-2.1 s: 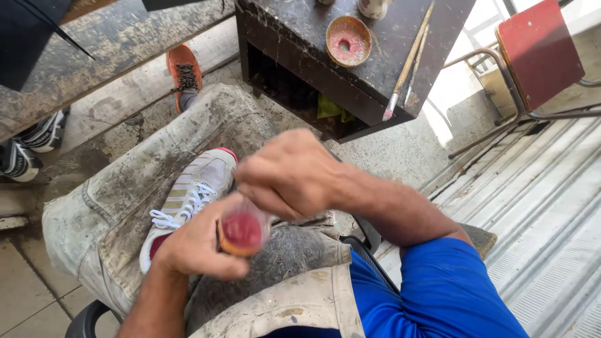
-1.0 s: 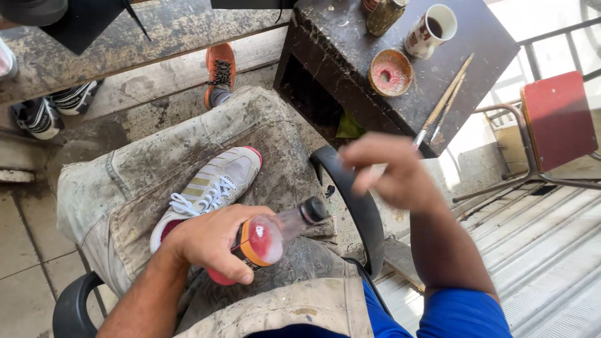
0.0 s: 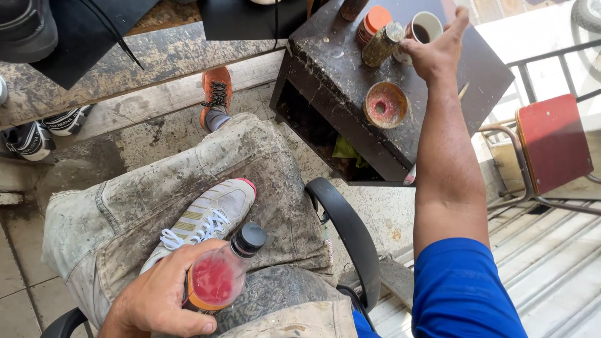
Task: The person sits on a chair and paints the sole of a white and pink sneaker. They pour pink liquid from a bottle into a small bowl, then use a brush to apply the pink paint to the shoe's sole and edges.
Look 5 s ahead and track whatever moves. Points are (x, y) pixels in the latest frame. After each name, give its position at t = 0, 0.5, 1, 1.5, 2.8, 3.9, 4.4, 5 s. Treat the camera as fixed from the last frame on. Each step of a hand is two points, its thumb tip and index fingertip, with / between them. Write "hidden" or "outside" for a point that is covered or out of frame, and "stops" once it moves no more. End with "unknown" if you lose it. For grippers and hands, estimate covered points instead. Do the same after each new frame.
clear bottle of pink liquid: (217, 277) (225, 271) (208, 254) (158, 216) (251, 271) (242, 230) (286, 242) (401, 169)
black bottle cap: (249, 238) (251, 229) (232, 212) (167, 178) (279, 225) (403, 128) stops
left hand: (214, 324)/(236, 268) (224, 320)/(225, 238) (212, 303)/(206, 224) (172, 249)/(166, 199) (263, 305)/(264, 240) (259, 269)/(246, 208) (292, 279)/(291, 219) (306, 266)/(290, 192)
right hand: (406, 43)/(457, 7) (403, 97)/(405, 92) (339, 97)/(343, 93) (233, 134)/(229, 122) (268, 230)/(266, 217) (395, 130)/(402, 118) (334, 228)/(339, 224) (368, 182)/(408, 143)

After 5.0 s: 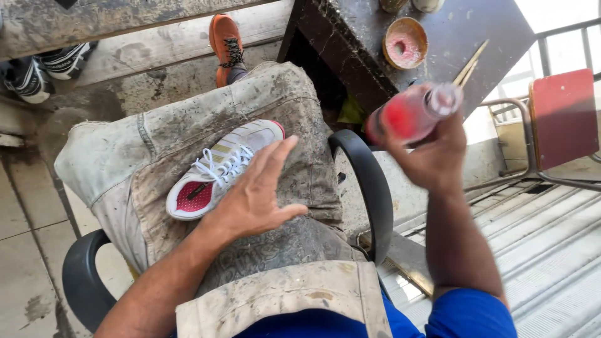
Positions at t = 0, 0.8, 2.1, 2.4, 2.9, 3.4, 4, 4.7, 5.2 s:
clear bottle of pink liquid: (409, 115) (441, 56) (452, 59) (452, 59) (450, 58) (450, 57) (444, 59) (447, 63) (541, 26)
left hand: (306, 213)/(295, 137) (226, 214)/(210, 173) (229, 215)/(216, 174) (229, 215)/(216, 175) (229, 214)/(216, 174) (230, 216)/(216, 176) (230, 216)/(217, 177) (231, 215)/(219, 174) (234, 204)/(218, 162)
right hand: (375, 129)/(420, 87) (446, 84)/(446, 38) (439, 84)/(439, 41) (438, 83)/(439, 40) (438, 81)/(439, 40) (441, 79)/(440, 39) (439, 81)/(444, 39) (436, 83)/(443, 41) (484, 33)/(524, 10)

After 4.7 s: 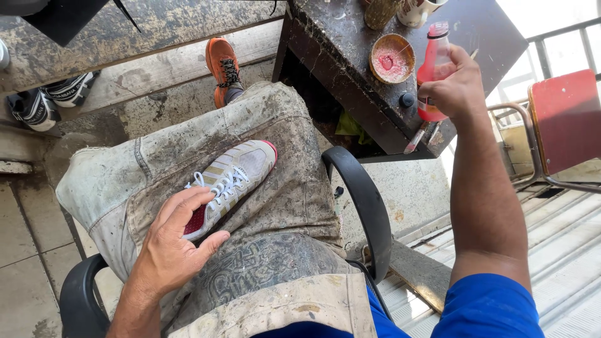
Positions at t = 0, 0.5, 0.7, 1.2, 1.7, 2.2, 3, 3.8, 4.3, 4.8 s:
clear bottle of pink liquid: (434, 75) (522, 36) (441, 62) (282, 171) (296, 178) (290, 202) (297, 203) (293, 194) (290, 219) (279, 167)
black bottle cap: (407, 100) (407, 100) (406, 100) (406, 100) (354, 143) (346, 171) (350, 165) (337, 155) (343, 199) hidden
left hand: (224, 234)/(211, 195) (225, 225)/(208, 184) (241, 225)/(227, 180) (284, 202)/(267, 156) (282, 204)/(275, 163) (264, 242)/(276, 206) (274, 237)/(287, 202) (278, 230)/(281, 190) (266, 251)/(287, 203) (264, 203)/(269, 162)
right hand: (425, 95)/(429, 54) (467, 46)/(504, 22) (415, 85)/(463, 37) (389, 104)/(401, 93) (353, 156)/(360, 140) (347, 185)/(347, 174) (354, 180)/(358, 167) (340, 167)/(341, 156) (337, 204)/(328, 185) (315, 133)/(305, 113)

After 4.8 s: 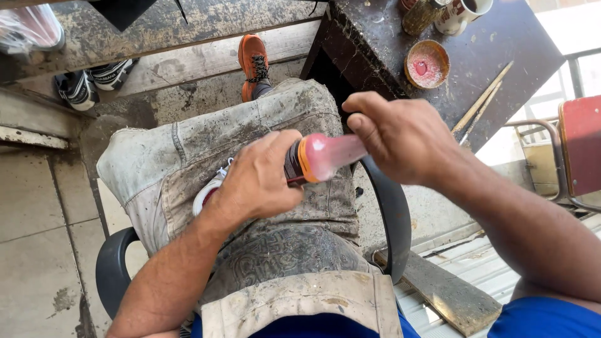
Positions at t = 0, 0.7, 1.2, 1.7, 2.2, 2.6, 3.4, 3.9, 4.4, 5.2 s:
white and pink sneaker: (216, 188) (216, 188) (258, 156) (260, 162) (295, 157) (293, 169) (243, 242) (222, 253) (243, 232) (266, 220)
large wooden paintbrush: (477, 105) (477, 105) (477, 105) (477, 105) (474, 106) (474, 123) (310, 128) (258, 132) (335, 201) (545, 74)
left hand: (296, 191)/(304, 153) (283, 143)/(249, 78) (276, 173)/(266, 132) (278, 184)/(271, 134) (300, 183)/(297, 129) (306, 188)/(301, 144) (253, 292)/(247, 231) (257, 197)/(258, 186) (264, 183)/(292, 162) (263, 182)/(283, 167)

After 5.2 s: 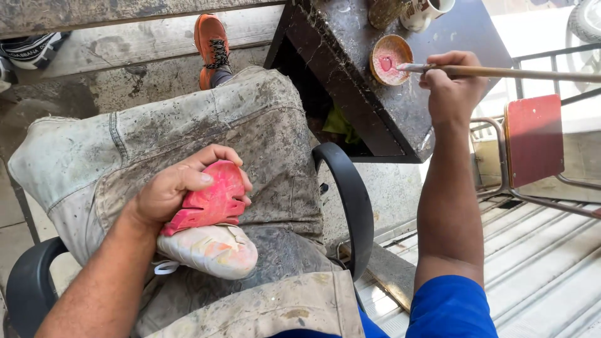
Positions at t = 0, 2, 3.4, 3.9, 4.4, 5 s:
white and pink sneaker: (208, 230) (218, 227) (229, 228) (229, 230) (230, 232) (228, 235)
large wooden paintbrush: (502, 72) (319, 145) (158, 261) (177, 252) (184, 261) (175, 240)
left hand: (209, 183)/(234, 165) (215, 165)/(238, 155) (232, 158)/(246, 154) (237, 162)/(251, 159) (239, 163)/(254, 159) (242, 168)/(256, 163)
right hand: (434, 74)/(436, 63) (373, 127)/(353, 116) (231, 227)/(242, 217) (230, 232)/(241, 223) (227, 241)/(234, 230) (235, 231)/(241, 223)

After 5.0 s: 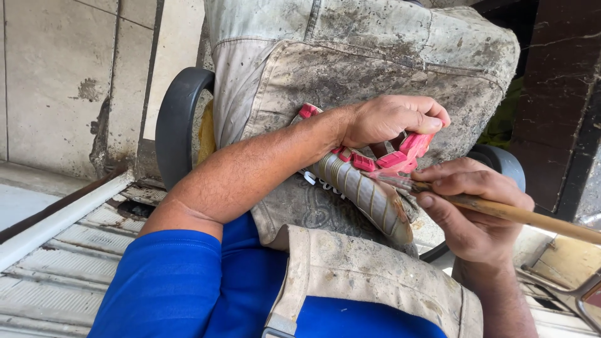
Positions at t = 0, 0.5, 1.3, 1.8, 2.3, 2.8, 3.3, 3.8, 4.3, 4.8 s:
white and pink sneaker: (362, 178) (364, 174) (376, 172) (374, 173) (371, 170) (377, 172) (388, 173) (392, 172) (383, 174) (374, 171)
large wooden paintbrush: (502, 211) (550, 220) (506, 289) (499, 285) (469, 297) outside outside outside outside (571, 214)
left hand: (437, 128)/(446, 130) (447, 132)/(457, 136) (375, 160)/(389, 157) (365, 166)/(387, 150) (448, 208)/(471, 183) (436, 156)/(453, 156) (440, 142)/(447, 145) (444, 139)/(457, 143) (439, 138)/(450, 143) (445, 135)/(457, 142)
right hand: (418, 195)/(431, 192) (458, 221)/(464, 204) (402, 218)/(422, 205) (400, 221)/(417, 208) (394, 228)/(414, 209) outside outside outside outside outside

